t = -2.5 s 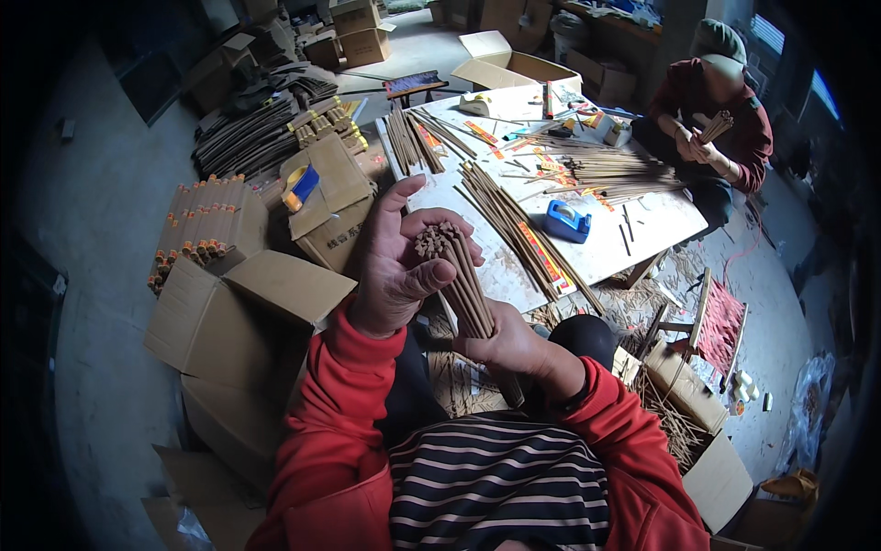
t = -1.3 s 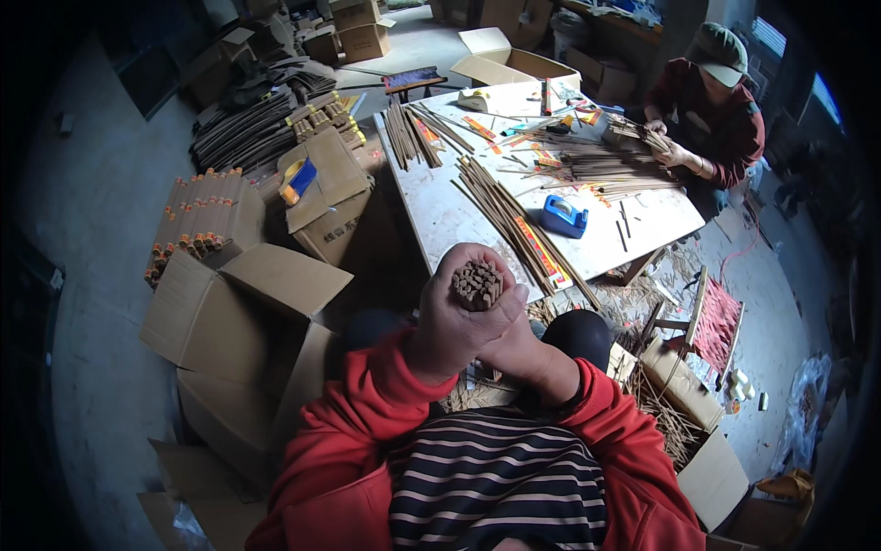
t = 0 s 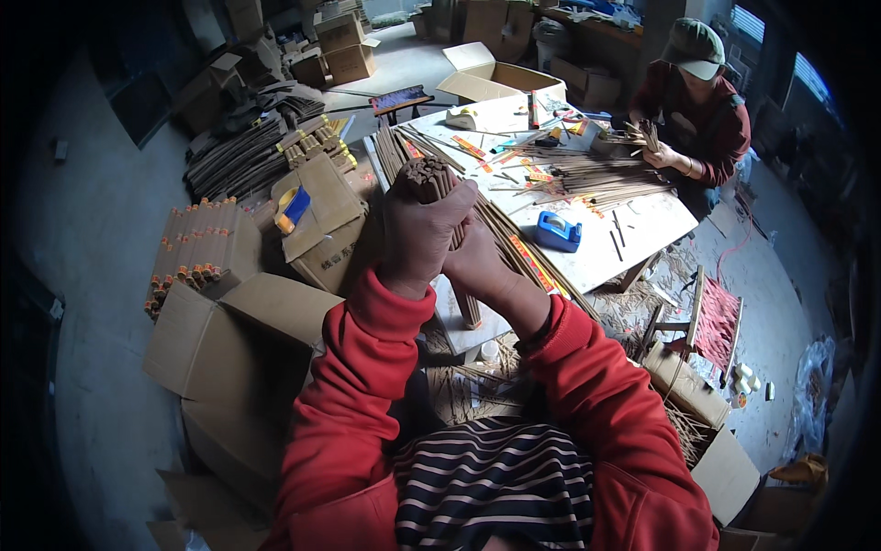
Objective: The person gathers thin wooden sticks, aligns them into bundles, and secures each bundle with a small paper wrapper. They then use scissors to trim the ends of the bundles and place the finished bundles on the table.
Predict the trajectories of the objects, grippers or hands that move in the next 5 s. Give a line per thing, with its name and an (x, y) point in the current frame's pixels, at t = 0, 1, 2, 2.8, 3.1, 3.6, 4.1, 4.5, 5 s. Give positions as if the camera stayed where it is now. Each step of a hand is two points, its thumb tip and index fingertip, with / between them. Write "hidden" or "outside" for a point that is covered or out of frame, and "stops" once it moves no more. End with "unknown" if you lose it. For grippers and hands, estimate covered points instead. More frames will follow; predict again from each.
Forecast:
bundle of thin brown sticks: (446, 234) (439, 234) (463, 297) (455, 391) (451, 374) (443, 368) stops
left hand: (467, 188)/(457, 197) (456, 202)/(447, 205) (511, 299)/(497, 296) (487, 384)/(489, 373) (483, 367)/(478, 360) (476, 361)/(471, 357) stops
right hand: (414, 251)/(429, 213) (408, 262)/(416, 226) (424, 353)/(414, 292) (468, 340)/(475, 336) (538, 263)/(542, 262) (519, 274)/(534, 268) (522, 256)/(531, 261) (530, 251)/(533, 252) (536, 251)/(537, 248)

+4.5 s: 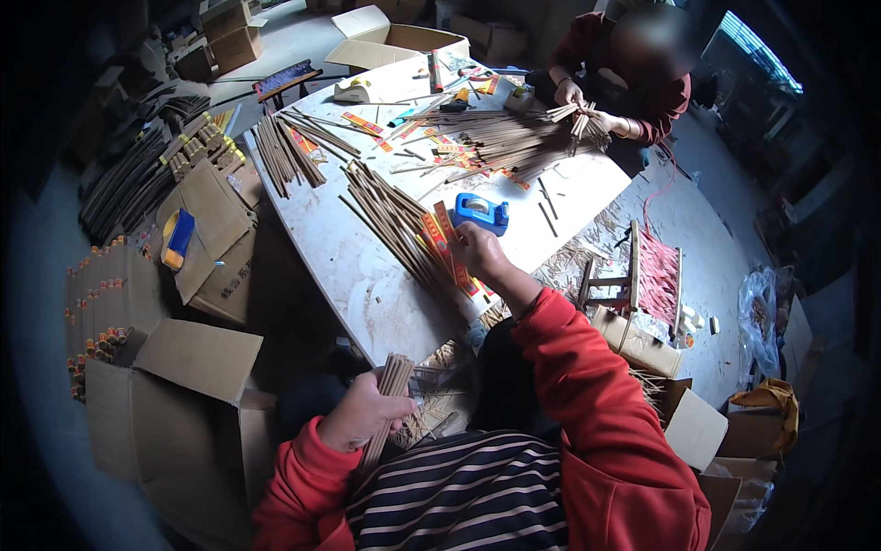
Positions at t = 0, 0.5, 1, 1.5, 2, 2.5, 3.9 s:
bundle of thin brown sticks: (381, 413) (386, 409) (384, 418) (385, 428) (392, 439) (402, 432) (418, 452)
red and yellow paper wrapper: (450, 237) (452, 241) (458, 222) (455, 287) (429, 381) (426, 383) (429, 392)
left hand: (417, 401)/(407, 396) (419, 400)/(408, 395) (420, 408)/(408, 400) (422, 415)/(415, 400) (432, 421)/(430, 393) (441, 419)/(433, 387) (421, 396)/(439, 408)
right hand: (452, 239)/(455, 239) (459, 239)/(460, 234) (460, 225)/(458, 233) (463, 296)/(458, 293) (436, 403)/(442, 403) (429, 404)/(441, 405) (443, 410)/(464, 413)

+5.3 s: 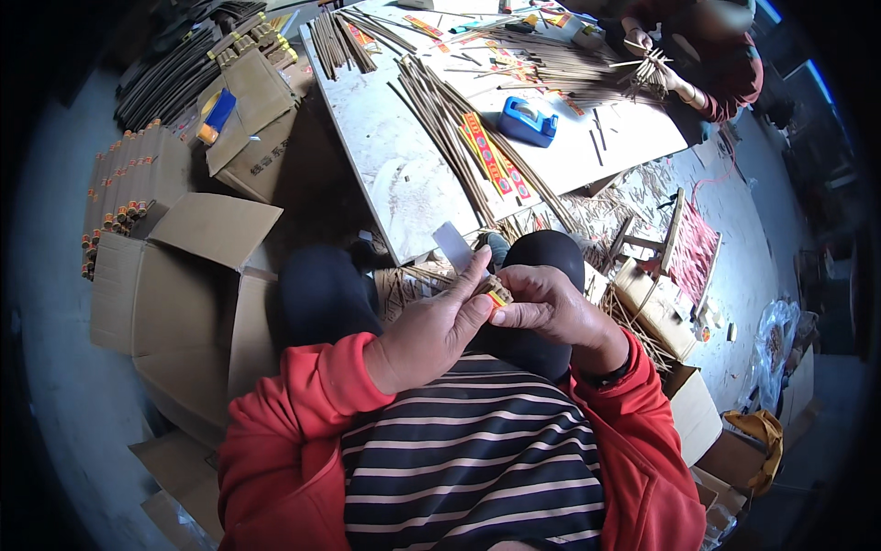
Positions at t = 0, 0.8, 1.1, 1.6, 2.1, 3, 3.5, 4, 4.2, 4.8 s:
bundle of thin brown sticks: (454, 324) (474, 339) (470, 343) (458, 352) (450, 350) (428, 321) (415, 336) (422, 328) (424, 315) (420, 294)
red and yellow paper wrapper: (493, 295) (506, 314) (505, 326) (505, 332) (495, 335) (474, 289) (457, 282) (460, 276) (466, 265) (463, 253)
left hand: (485, 305)/(483, 249) (507, 324)/(498, 294) (504, 319)/(498, 286) (482, 300)/(515, 286) (485, 286)/(507, 317) (464, 276)/(462, 270) (445, 269)/(458, 276) (452, 272)/(469, 281) (460, 263)/(472, 279) (458, 243)/(460, 267)
right hand: (492, 314)/(483, 305) (509, 342)/(496, 313) (509, 329)/(497, 314) (512, 337)/(501, 321) (517, 338)/(500, 327) (480, 298)/(486, 289) (467, 295)/(475, 295) (468, 290)/(469, 262) (469, 278)/(473, 258) (545, 149)/(556, 110)

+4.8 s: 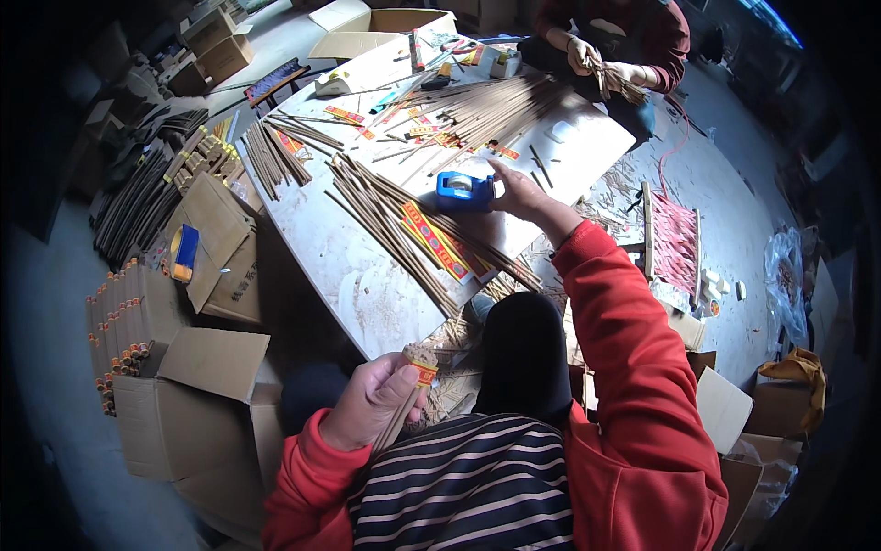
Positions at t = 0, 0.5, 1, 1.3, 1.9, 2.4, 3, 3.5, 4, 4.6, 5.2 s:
bundle of thin brown sticks: (394, 417) (397, 416) (402, 422) (399, 424) (397, 424) (384, 430) (370, 424) (374, 420) (372, 444) (353, 473) (297, 329)
red and yellow paper wrapper: (423, 371) (429, 372) (435, 377) (432, 380) (430, 380) (415, 384) (388, 372) (392, 375) (391, 383) (369, 413) (212, 257)
left hand: (413, 367)/(425, 381) (420, 369)/(429, 384) (426, 375)/(436, 384) (423, 377)/(434, 385) (420, 378)/(430, 387) (404, 382)/(418, 390) (407, 388)/(405, 373) (409, 393)/(405, 375) (395, 403)/(413, 381) (320, 405)/(404, 406) (265, 260)/(258, 248)
right hand: (492, 208)/(491, 163) (484, 208)/(485, 175) (488, 194)/(501, 198) (494, 188)/(495, 190) (501, 200)/(502, 205) (501, 199)/(500, 198) (421, 385)/(423, 383) (409, 383)/(418, 378) (406, 394)/(417, 374) (410, 371)/(414, 368) (481, 300)/(487, 309)

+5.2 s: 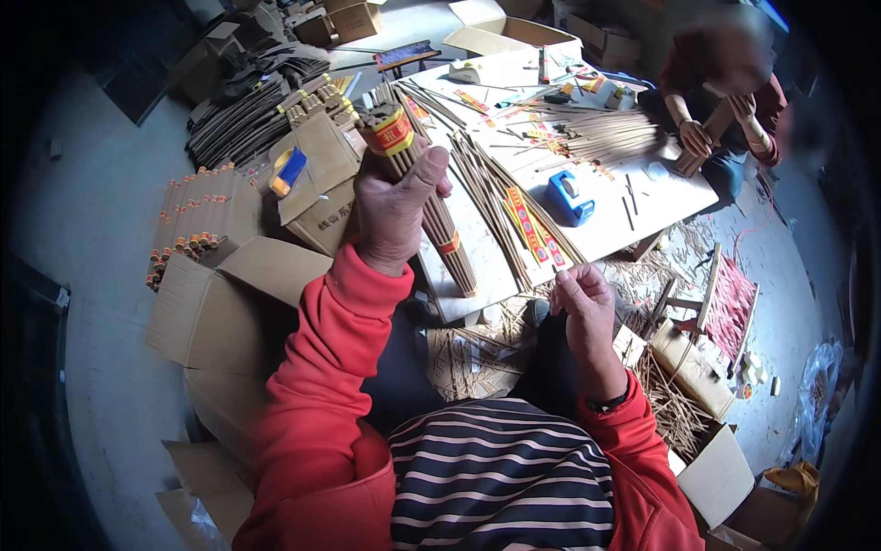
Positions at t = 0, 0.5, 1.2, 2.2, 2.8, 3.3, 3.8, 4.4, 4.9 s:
bundle of thin brown sticks: (432, 214) (445, 210) (413, 240) (366, 197) (387, 245) (352, 240) (449, 291) (489, 330) (391, 299)
red and yellow paper wrapper: (390, 134) (442, 139) (327, 147) (236, 144) (475, 257) (490, 258) (434, 257) (488, 296) (374, 282)
left hand: (436, 150)/(426, 145) (479, 174)/(465, 169) (389, 179)/(391, 194) (329, 153)/(329, 163) (326, 215)/(333, 227) (300, 214)/(307, 223) (476, 301)/(465, 299) (501, 361)/(507, 327) (436, 314)/(417, 304)
right hand: (563, 272)/(565, 282) (562, 274)/(564, 284) (465, 348)/(474, 329) (539, 290)/(537, 283) (483, 313)/(485, 266) (529, 292)/(536, 268) (465, 360)/(470, 313) (481, 376)/(476, 356) (488, 330)/(488, 304)

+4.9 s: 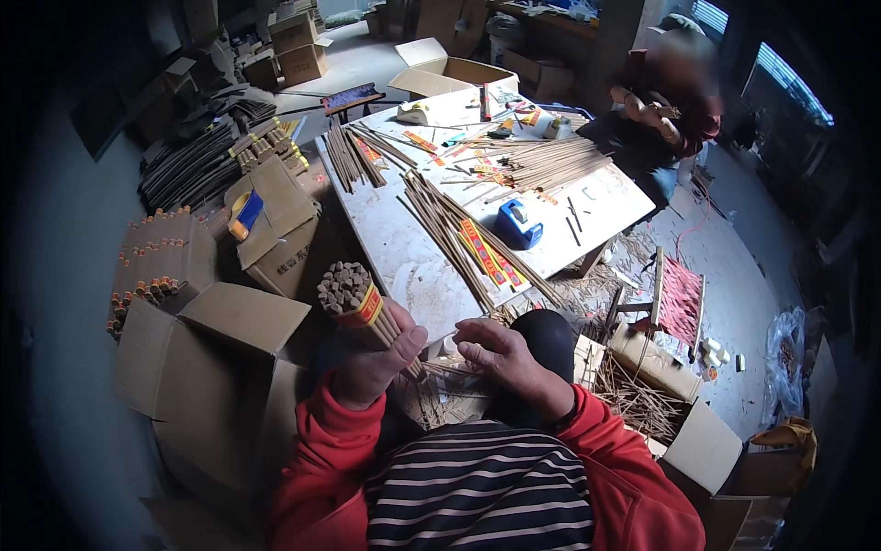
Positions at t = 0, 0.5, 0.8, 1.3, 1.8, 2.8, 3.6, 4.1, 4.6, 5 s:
bundle of thin brown sticks: (379, 324) (421, 302) (432, 304) (394, 261) (281, 231) (314, 217) (315, 180) (339, 183) (346, 184) (350, 184)
red and yellow paper wrapper: (361, 309) (442, 294) (464, 297) (401, 247) (209, 194) (253, 151) (321, 155) (357, 157) stops
left hand: (422, 332)/(403, 326) (441, 306)/(424, 290) (450, 309)/(439, 290) (426, 263)/(405, 254) (279, 207)/(284, 204) (265, 189)/(292, 184) (318, 176)/(321, 177) (349, 182)/(344, 182) (354, 179)/(348, 187) (358, 181)/(353, 186)
right hand: (462, 349)/(458, 326) (514, 324)/(515, 294) (513, 325)/(512, 294) (498, 304)/(505, 253) (360, 302)/(354, 261) (518, 138)/(515, 136) (479, 133)/(480, 122) (512, 134)/(507, 122) (515, 143)/(508, 132) (519, 137)/(517, 131)

